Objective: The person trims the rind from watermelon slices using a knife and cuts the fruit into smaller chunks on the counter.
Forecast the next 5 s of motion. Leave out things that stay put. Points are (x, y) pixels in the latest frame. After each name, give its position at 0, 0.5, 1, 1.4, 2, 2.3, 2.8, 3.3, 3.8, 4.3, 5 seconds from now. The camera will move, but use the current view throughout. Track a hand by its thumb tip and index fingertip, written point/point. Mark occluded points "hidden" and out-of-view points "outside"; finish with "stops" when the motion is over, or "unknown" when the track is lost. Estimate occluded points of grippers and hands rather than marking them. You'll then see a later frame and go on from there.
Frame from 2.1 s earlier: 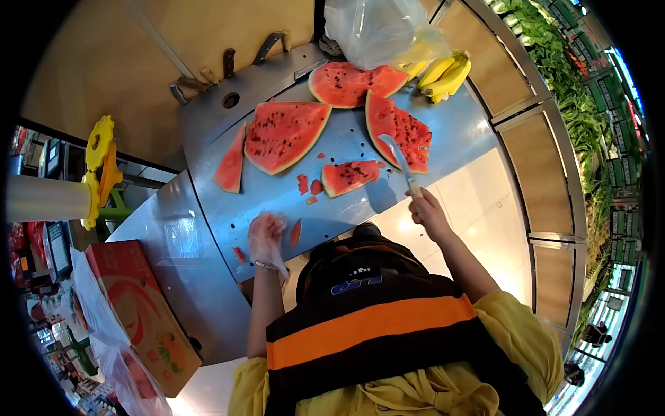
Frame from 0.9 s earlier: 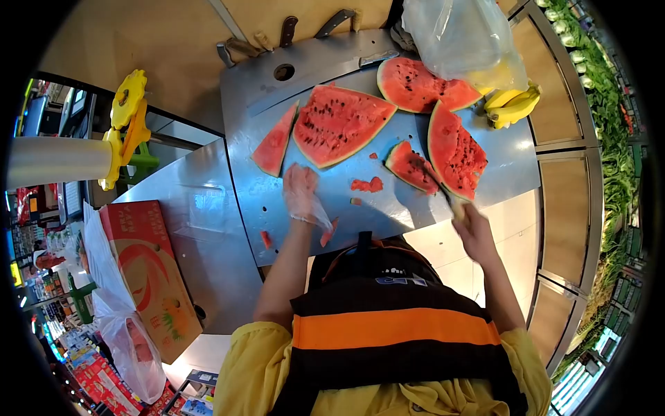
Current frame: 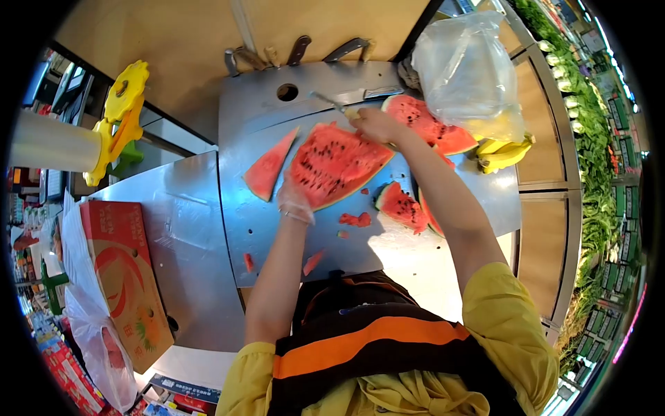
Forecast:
small curved knife with wooden handle: (338, 106) (367, 149) (365, 180) stops
long steel knife: (364, 95) (364, 95) (305, 109) (284, 106) (288, 237) (290, 250) (299, 232) (310, 229) (323, 231) (333, 236) (327, 231)
broad seeded watermelon slab: (335, 164) (313, 228) (313, 229) (313, 229) (313, 229) (313, 229) (313, 229) (306, 223) (307, 227) (300, 225) (302, 233)
thin triangular watermelon wedge: (268, 168) (268, 168) (268, 168) (278, 160) (231, 185) (231, 185) (280, 151) (298, 145) stops
left hand: (292, 165)/(306, 154) (266, 237)/(282, 226) (241, 203)/(230, 194) (257, 179)/(253, 173) (208, 199)/(201, 186) (287, 184)/(291, 167) (290, 173)/(292, 161) (257, 229)/(268, 221) (263, 226)/(264, 214) (270, 217)/(267, 207) (293, 210)/(284, 205)
right hand: (350, 121)/(359, 122) (379, 171)/(388, 160) (371, 94)/(371, 90) (366, 87)/(365, 76) (377, 274)/(384, 287) (372, 273)/(381, 280) (357, 259)/(362, 264) (350, 265)/(355, 270) (360, 280)/(365, 284) (359, 277)/(363, 290) (352, 270)/(355, 274)

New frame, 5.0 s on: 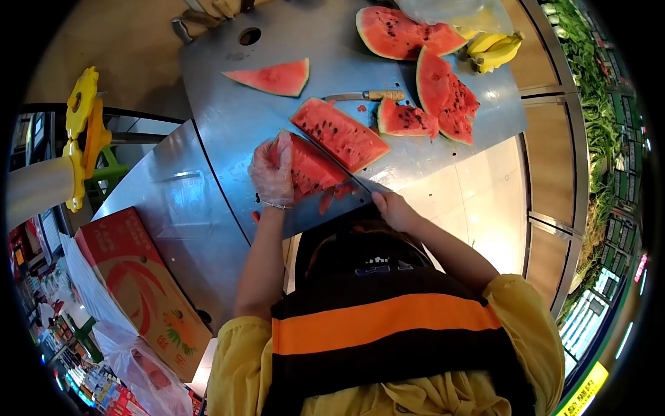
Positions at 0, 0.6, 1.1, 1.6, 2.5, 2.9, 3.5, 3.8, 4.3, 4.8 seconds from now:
small curved knife with wooden handle: (363, 96) (363, 96) (363, 96) (363, 96) (363, 96) (363, 96) (363, 96) (363, 96) (333, 80) (408, 183)
long steel knife: (332, 161) (323, 154) (331, 168) (416, 153) (367, 70) (368, 76) (368, 76) (377, 76) (387, 88) (387, 88)
broad seeded watermelon slab: (306, 168) (310, 175) (296, 171) (289, 178) (289, 178) (289, 178) (289, 178) (289, 178) (289, 178) (290, 167)
thin triangular watermelon wedge: (276, 78) (276, 78) (276, 78) (276, 78) (318, 119) (403, 218) hidden hidden hidden hidden
left hand: (288, 144)/(277, 143) (310, 168)/(277, 156) (337, 191)/(328, 179) (276, 127)/(265, 104) (296, 166)/(291, 140) (407, 240)/(401, 234) (388, 173)/(370, 172) (394, 236)/(392, 229) (312, 214)/(293, 203) (316, 170)/(262, 163)
right hand: (371, 195)/(374, 200) (367, 193)/(378, 199) (385, 209)/(393, 214) (454, 195)/(455, 206) (434, 113)/(440, 105) (489, 220)/(490, 216) (480, 232)/(482, 222) (441, 132)/(437, 125) (363, 86)/(359, 78) (431, 191)/(421, 178)

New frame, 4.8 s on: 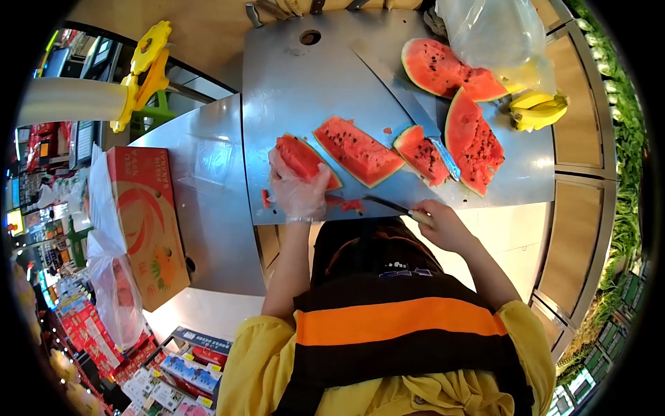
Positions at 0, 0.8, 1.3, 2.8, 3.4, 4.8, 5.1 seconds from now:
small curved knife with wooden handle: (402, 209) (379, 205) (411, 212) (343, 192) (338, 196) (318, 227) (330, 220)
broad seeded watermelon slab: (306, 162) (303, 174) (305, 176) (305, 186) (306, 187) (304, 177) (308, 185)
left hand: (322, 170)/(279, 148) (299, 195)/(286, 150) (300, 197)/(288, 150) (303, 203)/(282, 171) (302, 202)/(284, 171) (311, 194)/(284, 173) (314, 210)/(328, 172)
right hand: (421, 224)/(415, 208) (389, 225)/(391, 207) (416, 237)/(421, 222) (346, 218)/(352, 206) (337, 217)/(345, 206) (322, 245)/(330, 244) (339, 236)/(343, 233)

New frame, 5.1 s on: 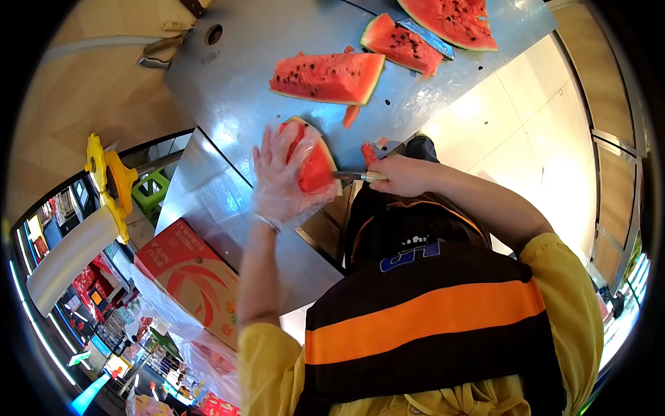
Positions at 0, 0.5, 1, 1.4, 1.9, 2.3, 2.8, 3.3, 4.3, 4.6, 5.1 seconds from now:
small curved knife with wooden handle: (355, 176) (366, 163) (375, 153) (373, 160) (356, 154) (352, 171) (360, 164) (352, 173) (376, 144) (290, 147) (316, 165)
broad seeded watermelon slab: (309, 158) (309, 158) (313, 155) (316, 146) (319, 145) (320, 150) (312, 155) (308, 161) (303, 161) stops
left hand: (325, 180)/(307, 132) (315, 192)/(311, 136) (328, 180)/(309, 131) (334, 160)/(307, 126) (326, 147)/(292, 138) (325, 146)/(300, 141) (304, 145)/(279, 155) (282, 160)/(292, 158) (282, 166)/(281, 164) (310, 168)/(276, 167) (302, 173)/(287, 162)
right hand: (374, 188)/(378, 181) (385, 173)/(391, 167) (400, 171)/(409, 167) (386, 183)/(397, 181) (372, 168)/(375, 161) (366, 186)/(372, 180) (370, 182)/(381, 177) (364, 187)/(372, 175) (409, 175)/(409, 163) (315, 157)/(324, 144) (335, 180)/(341, 160)

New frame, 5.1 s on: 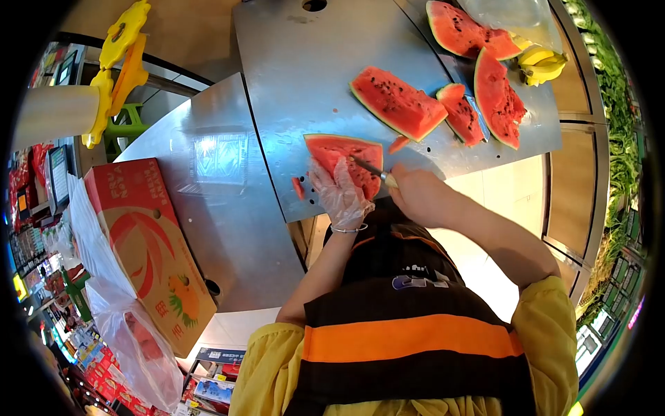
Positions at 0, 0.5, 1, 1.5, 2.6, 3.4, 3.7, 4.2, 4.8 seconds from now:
small curved knife with wooden handle: (375, 171) (376, 196) (385, 207) (385, 209) (369, 153) (370, 194) (376, 198) (397, 159) (382, 168)
left hand: (348, 172)/(336, 155) (346, 169)/(328, 155) (363, 174)/(345, 156) (356, 169)/(328, 155) (354, 178)/(317, 163) (354, 178)/(317, 163) (356, 180)/(328, 162) (370, 173)/(318, 161) (371, 173)/(320, 158)
right hand: (391, 191)/(398, 177) (384, 217)/(394, 209) (389, 228)/(400, 222) (392, 228)/(400, 219) (392, 181)/(396, 162) (375, 216)/(382, 202) (389, 228)/(395, 211) (418, 191)/(424, 174) (387, 197)/(396, 170)

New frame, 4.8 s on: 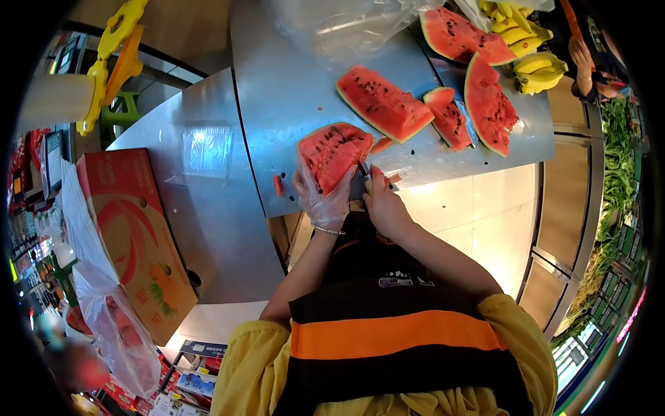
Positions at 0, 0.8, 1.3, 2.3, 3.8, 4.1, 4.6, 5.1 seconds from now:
small curved knife with wooden handle: (364, 168) (371, 189) (397, 185) (368, 180) (395, 150) (392, 150) (392, 149) (397, 145)
left hand: (351, 172)/(300, 156) (339, 175)/(309, 155) (324, 171)/(295, 129) (331, 161)/(285, 150) (311, 182)/(311, 162) (321, 189)/(315, 160) (332, 194)/(314, 158) (318, 184)/(302, 164)
right hand: (366, 198)/(377, 171) (379, 219)/(387, 201) (400, 219)/(399, 213) (372, 205)/(379, 188) (415, 175)/(413, 158) (410, 175)/(408, 158) (410, 173)/(407, 158) (414, 171)/(413, 155)

